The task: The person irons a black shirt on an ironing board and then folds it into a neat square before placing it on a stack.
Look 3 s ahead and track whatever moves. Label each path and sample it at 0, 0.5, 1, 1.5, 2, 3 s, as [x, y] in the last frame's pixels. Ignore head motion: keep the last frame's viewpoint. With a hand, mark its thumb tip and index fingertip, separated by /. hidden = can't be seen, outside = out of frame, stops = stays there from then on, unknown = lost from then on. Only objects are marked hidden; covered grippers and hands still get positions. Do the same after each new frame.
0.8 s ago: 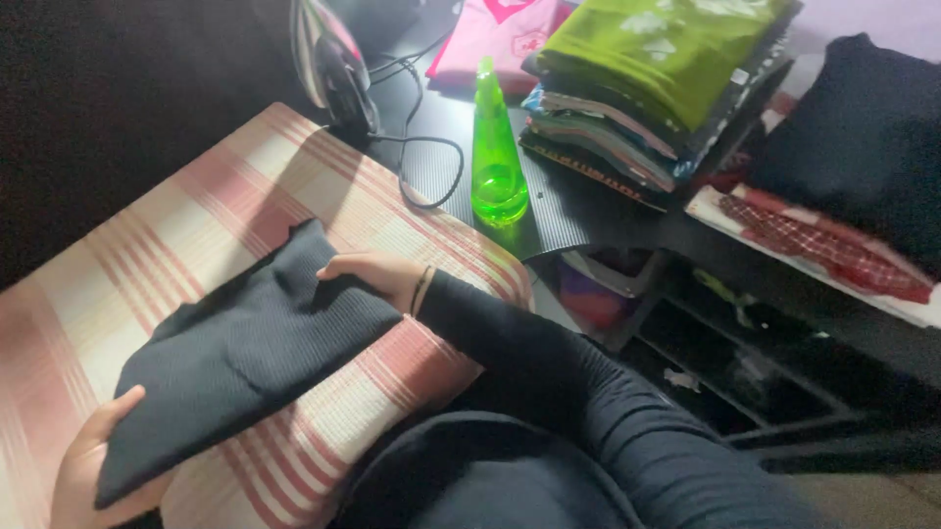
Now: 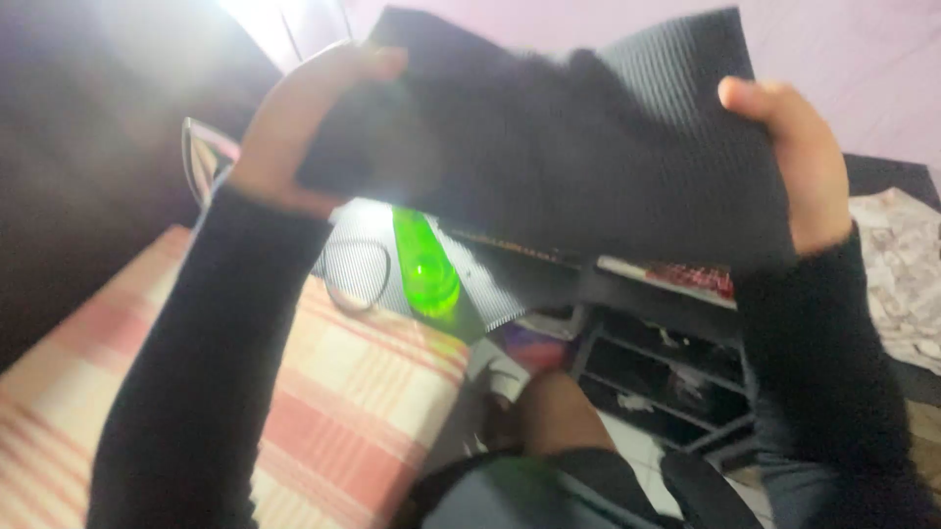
folded black ribbed shirt: [551, 154] [552, 108] [544, 109] stops
left hand: [369, 106]/[393, 51] [471, 100]/[472, 81] [476, 90]/[463, 100] [458, 106]/[448, 86] [484, 103]/[490, 74] [238, 437]/[238, 409]
right hand: [730, 86]/[714, 104] [616, 102]/[624, 100] [590, 105]/[621, 98] [585, 111]/[628, 75] [478, 118]/[496, 93] [485, 276]/[490, 277]

